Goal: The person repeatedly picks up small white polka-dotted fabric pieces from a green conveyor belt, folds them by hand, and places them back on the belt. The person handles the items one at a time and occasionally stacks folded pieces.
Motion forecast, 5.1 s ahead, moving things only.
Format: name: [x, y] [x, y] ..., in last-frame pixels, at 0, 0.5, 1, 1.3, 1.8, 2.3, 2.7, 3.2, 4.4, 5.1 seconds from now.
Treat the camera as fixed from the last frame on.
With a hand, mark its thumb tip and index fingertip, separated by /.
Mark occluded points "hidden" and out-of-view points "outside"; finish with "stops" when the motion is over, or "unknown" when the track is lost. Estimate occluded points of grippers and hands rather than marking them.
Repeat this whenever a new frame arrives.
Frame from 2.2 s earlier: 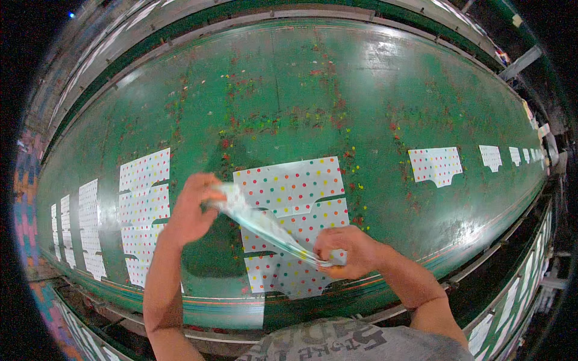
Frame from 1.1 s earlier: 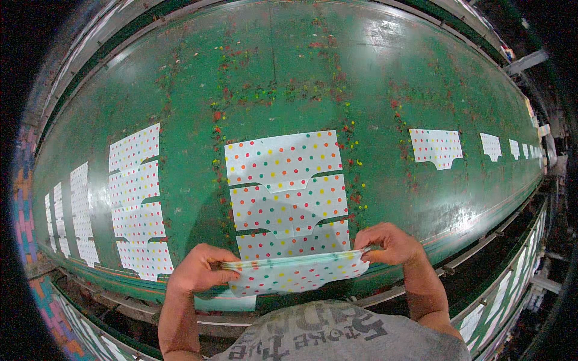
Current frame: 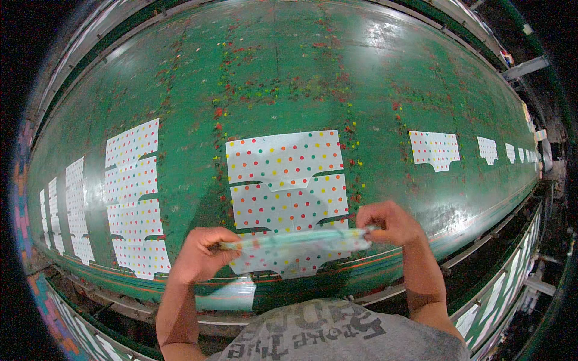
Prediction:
stack of polka-dot fabric pieces: [296, 244] [388, 252] [386, 257] stops
white polka-dot fabric piece: [289, 204] [289, 204] [289, 204] [289, 204] [299, 270] [280, 247] [280, 248] [288, 289] [296, 254] [286, 253]
left hand: [239, 251]/[239, 244] [353, 265]/[352, 249] outside [265, 314]/[267, 309] [245, 233]/[252, 217] [222, 237]/[220, 225] [228, 235]/[222, 224] [236, 279]/[233, 268] [242, 240]/[239, 228] [247, 241]/[244, 230]
right hand: [366, 239]/[364, 229] [426, 230]/[427, 227] [356, 186]/[359, 179] [340, 178]/[344, 175] [344, 292]/[348, 285] [332, 220]/[330, 212] [325, 227]/[327, 223] [352, 271]/[349, 270] [343, 223]/[344, 218] [335, 262]/[337, 259]

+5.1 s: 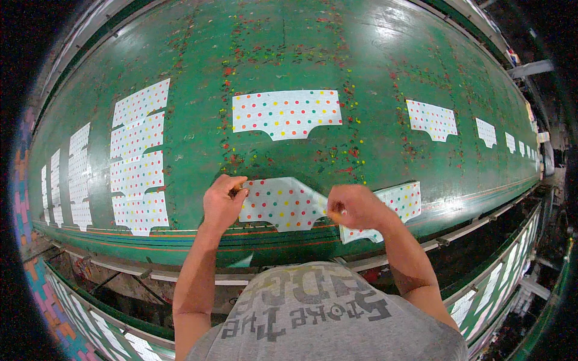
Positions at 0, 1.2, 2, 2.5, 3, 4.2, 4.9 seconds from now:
white polka-dot fabric piece: [284, 202] [287, 115] [265, 163] [261, 247] [261, 234] [264, 240] [264, 240]
left hand: [246, 192]/[244, 180] [238, 107]/[236, 97] [229, 129]/[232, 122] [213, 225]/[216, 225] [204, 218]/[204, 213] [114, 217]/[105, 209] [115, 206]/[104, 197]
right hand: [332, 215]/[335, 211] [334, 96]/[336, 91] [306, 213]/[310, 207] [335, 250]/[339, 248] [324, 218]/[323, 213] [177, 238]/[178, 235] [165, 136]/[168, 134]

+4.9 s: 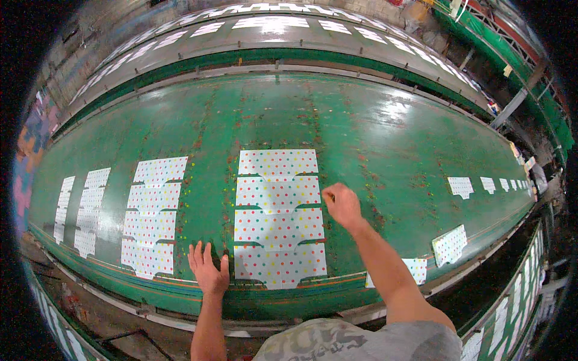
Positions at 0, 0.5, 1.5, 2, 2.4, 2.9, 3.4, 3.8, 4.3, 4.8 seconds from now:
white polka-dot fabric piece: [278, 162] [277, 166] [217, 264] [255, 318] [280, 285] [278, 232] [277, 230] [250, 263] [272, 307] [271, 297]
left hand: [224, 258]/[208, 245] [223, 261]/[206, 248] [217, 270]/[212, 262] [221, 313]/[221, 306] [236, 283]/[239, 277] [235, 223]/[234, 213] [237, 219]/[236, 208] [227, 227]/[232, 221] [221, 301]/[222, 298] [226, 299]/[228, 296]
right hand: [325, 195]/[327, 195] [314, 149]/[317, 150] [240, 301]/[243, 295] [314, 314]/[317, 312] [339, 270]/[338, 268] [321, 214]/[321, 213] [319, 217]/[322, 217] [268, 310]/[269, 306] [329, 304]/[327, 300] [329, 294]/[329, 290]

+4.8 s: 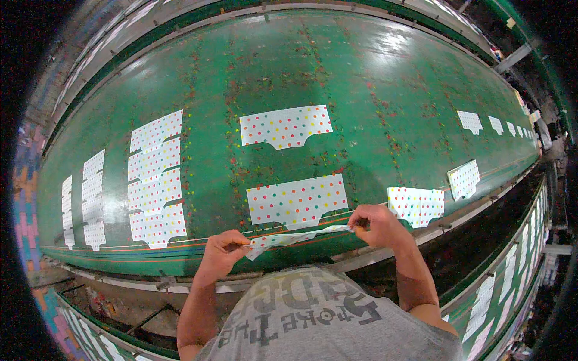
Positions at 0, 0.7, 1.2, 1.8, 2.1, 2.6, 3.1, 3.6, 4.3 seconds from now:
white polka-dot fabric piece: [294, 238] [261, 274] [205, 288] [188, 275] [181, 263] [172, 285] [147, 265] [140, 234] [164, 137]
left hand: [246, 250]/[248, 246] [209, 279]/[205, 272] [165, 276]/[168, 275] [154, 257]/[153, 248] [148, 272]/[147, 269] [147, 290]/[146, 286] [127, 262]/[126, 258] [121, 222]/[120, 219] [139, 138]/[139, 134]
right hand: [355, 228]/[353, 224] [321, 251]/[313, 246] [257, 307]/[251, 303] [225, 285]/[223, 279] [225, 272]/[220, 269] [212, 280]/[211, 277] [179, 263]/[177, 261] [172, 234]/[171, 233] [190, 113]/[194, 111]

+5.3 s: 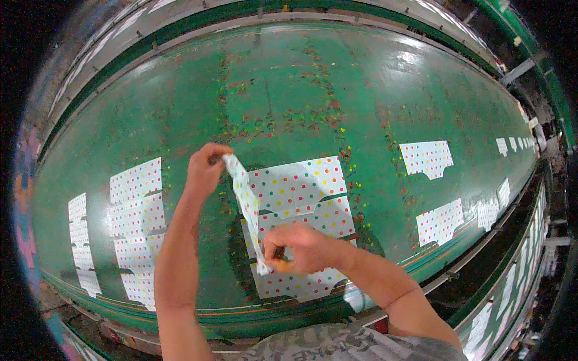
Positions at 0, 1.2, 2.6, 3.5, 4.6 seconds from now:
white polka-dot fabric piece: [247, 206] [303, 272] [253, 307] [273, 311] [307, 270]
left hand: [223, 161]/[228, 154] [246, 269]/[245, 266] [213, 279]/[216, 274] [220, 297]/[224, 296] [260, 276]/[254, 263]
right hand: [272, 264]/[268, 257] [361, 250]/[363, 247] [305, 347]/[306, 344] [316, 298]/[316, 293] [352, 241]/[349, 238]

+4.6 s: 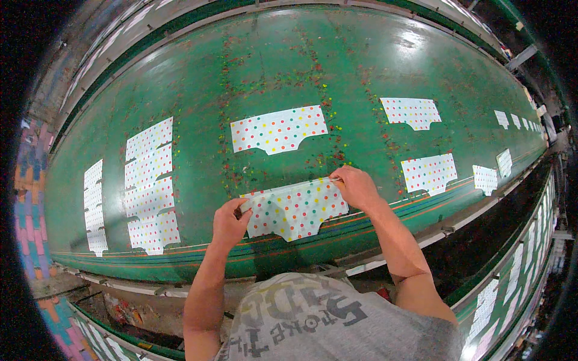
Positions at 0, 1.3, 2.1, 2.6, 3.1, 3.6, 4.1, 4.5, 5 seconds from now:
white polka-dot fabric piece: [294, 208] [260, 237] [157, 259] [160, 233] [147, 239] [135, 215] [154, 147] [159, 142] [125, 189]
left hand: [250, 213]/[245, 201] [217, 230]/[219, 223] [135, 255]/[135, 249] [137, 229]/[136, 222] [137, 229]/[137, 222] [118, 215]/[117, 211] [130, 150]/[132, 145] [136, 144]/[136, 140] [118, 167]/[118, 161]
right hand: [336, 180]/[334, 179] [316, 261]/[321, 255] [188, 243]/[187, 240] [183, 215]/[188, 210] [162, 254]/[167, 251] [165, 214]/[163, 209] [175, 124]/[180, 121] [181, 120]/[187, 116] [140, 221]/[135, 215]

